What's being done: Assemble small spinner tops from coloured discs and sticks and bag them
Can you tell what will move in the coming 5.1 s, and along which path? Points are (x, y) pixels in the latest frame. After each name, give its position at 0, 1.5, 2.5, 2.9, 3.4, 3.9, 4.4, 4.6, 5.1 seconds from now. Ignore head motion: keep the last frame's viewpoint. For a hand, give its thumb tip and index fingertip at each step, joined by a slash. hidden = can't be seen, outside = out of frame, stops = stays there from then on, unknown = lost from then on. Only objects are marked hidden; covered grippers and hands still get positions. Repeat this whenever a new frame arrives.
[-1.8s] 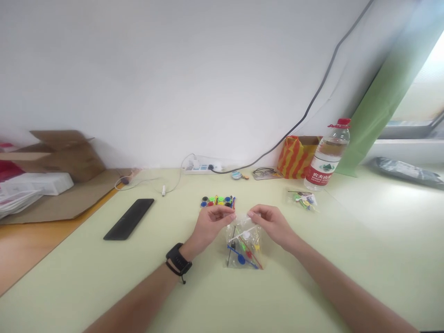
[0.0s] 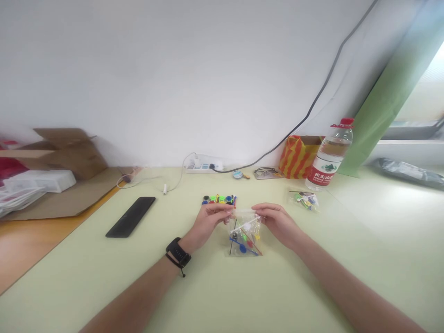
clear bag of spinner tops: (245, 234) (244, 232) (243, 233) (245, 237) (245, 239) (246, 239) (267, 226) (284, 189) (264, 212)
left hand: (233, 213)/(235, 209) (230, 211)/(232, 208) (234, 215)/(233, 212) (238, 217)/(240, 209) (240, 220)/(240, 225) (240, 221)/(231, 227) (236, 216)/(231, 222) (236, 219)/(232, 224) (242, 233)/(238, 237)
right hand: (257, 213)/(253, 210) (256, 212)/(252, 207) (256, 213)/(250, 215) (250, 218)/(252, 227) (249, 221)/(250, 226) (256, 221)/(259, 228) (271, 205)/(279, 211) (291, 187)/(294, 192) (258, 234)/(258, 237)

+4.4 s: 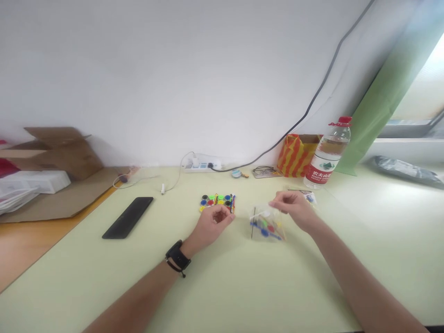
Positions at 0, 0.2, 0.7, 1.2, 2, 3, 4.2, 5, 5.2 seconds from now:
clear bag of spinner tops: (266, 225) (284, 188) (264, 211) (310, 213) stops
left hand: (236, 215)/(230, 221) (236, 218)/(231, 224) (242, 232)/(238, 237) (243, 233)/(237, 238) (242, 225)/(236, 199) (263, 243)/(256, 210) (225, 195)/(227, 187) (242, 216)/(248, 210) (236, 209)/(245, 205)
right hand: (271, 204)/(278, 210) (290, 185)/(293, 191) (258, 233)/(257, 236) (274, 216)/(281, 222) (247, 222)/(244, 219) (256, 211)/(250, 208) (262, 216)/(262, 220) (263, 210)/(262, 214) (264, 208)/(262, 212)

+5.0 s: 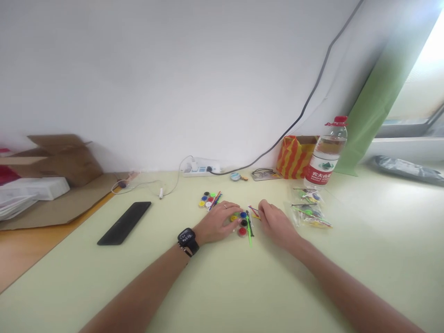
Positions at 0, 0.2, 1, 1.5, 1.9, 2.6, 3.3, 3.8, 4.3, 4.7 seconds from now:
blue disc: (243, 215) (243, 215) (242, 216) (239, 214) (237, 214) (232, 217) (234, 229) (235, 231) (236, 238) (237, 236)
blue stick: (253, 210) (254, 207) (252, 204) (247, 224) (252, 221) (249, 211) (229, 232) (232, 233) (240, 238) (241, 235)
left hand: (240, 219)/(247, 213) (234, 212)/(243, 208) (241, 221)/(248, 216) (238, 216)/(245, 215) (239, 216)/(243, 214) (239, 220)/(236, 218) (241, 234)/(242, 225) (238, 237)/(243, 230) (238, 244)/(240, 242) (241, 241)/(240, 237)
right hand: (262, 212)/(262, 216) (263, 210)/(261, 214) (262, 209)/(255, 206) (250, 229)/(241, 224) (255, 224)/(246, 220) (258, 212)/(252, 216) (244, 231)/(240, 234) (245, 233)/(241, 237) (246, 232)/(242, 230) (246, 229)/(243, 229)

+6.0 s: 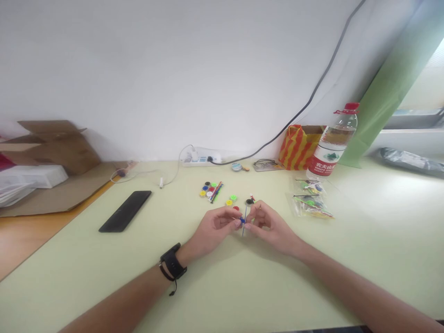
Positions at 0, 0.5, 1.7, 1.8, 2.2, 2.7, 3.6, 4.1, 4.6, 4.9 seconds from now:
blue disc: (243, 220) (242, 220) (225, 202) (223, 201) (222, 201) (221, 201) (222, 203) (221, 201) (227, 207) (230, 211)
blue stick: (244, 221) (243, 222) (225, 205) (223, 204) (222, 203) (221, 203) (222, 205) (222, 203) (226, 208) (232, 212)
black stick: (257, 215) (257, 215) (257, 215) (257, 215) (257, 217) (253, 215) (245, 210) (248, 224) (247, 238) (247, 238)
green stick: (255, 214) (255, 214) (255, 214) (255, 214) (255, 214) (259, 231) hidden hidden hidden hidden
left hand: (242, 223)/(243, 218) (241, 220)/(243, 217) (223, 200)/(224, 207) (221, 199)/(222, 205) (219, 197)/(221, 206) (219, 198)/(220, 206) (221, 199)/(221, 207) (221, 200)/(224, 209) (226, 204)/(226, 208) (230, 206)/(237, 207)
right hand: (246, 225)/(253, 220) (249, 226)/(247, 197) (257, 206)/(260, 212) (260, 205)/(262, 209) (259, 212)/(251, 209) (259, 218)/(258, 222) (265, 209)/(261, 206) (257, 222)/(248, 221) (252, 233)/(246, 236) (254, 226)/(243, 211)

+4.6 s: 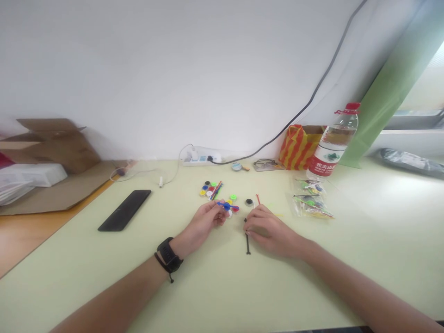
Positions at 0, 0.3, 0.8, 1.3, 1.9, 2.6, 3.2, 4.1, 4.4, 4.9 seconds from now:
blue disc: (227, 206) (230, 211) (237, 215) (243, 219) stops
blue stick: (226, 207) (232, 212) (239, 216) (245, 220) stops
left hand: (226, 204)/(226, 208) (230, 205)/(237, 207) (236, 212)/(241, 211) (241, 218)/(243, 216) stops
right hand: (252, 233)/(246, 235) (254, 226)/(243, 210) (252, 224)/(249, 197) (248, 224)/(251, 223) (255, 223)/(249, 198) (250, 222)/(258, 223) (253, 220)/(257, 189) (249, 223)/(246, 201) (249, 223)/(248, 199) (252, 218)/(258, 187)

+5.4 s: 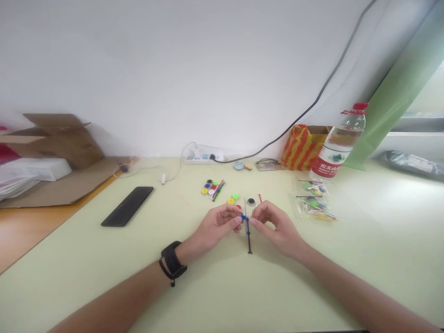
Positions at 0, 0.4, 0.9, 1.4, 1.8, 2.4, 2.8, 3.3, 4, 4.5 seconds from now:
blue disc: (243, 217) (245, 219) (244, 219) (245, 219) (244, 219) (244, 217) (245, 219) (244, 220) (251, 214) (318, 161)
blue stick: (246, 218) (246, 217) (246, 219) (246, 220) (246, 220) (246, 218) (247, 218) (246, 220) (252, 215) (322, 154)
left hand: (244, 219)/(244, 215) (245, 220)/(246, 217) (245, 220)/(244, 217) (246, 222)/(247, 219) (245, 221)/(246, 218) (245, 220)/(245, 216) (247, 223)/(246, 218) (245, 221)/(244, 218) (245, 226)/(245, 210) (234, 218)/(238, 207)
right hand: (252, 220)/(257, 221) (250, 223)/(250, 219) (260, 214)/(267, 233) (252, 219)/(254, 216) (254, 219)/(252, 209) (257, 212)/(264, 221) (252, 222)/(250, 214) (263, 212)/(273, 233) (256, 219)/(253, 219) (325, 158)/(324, 167)

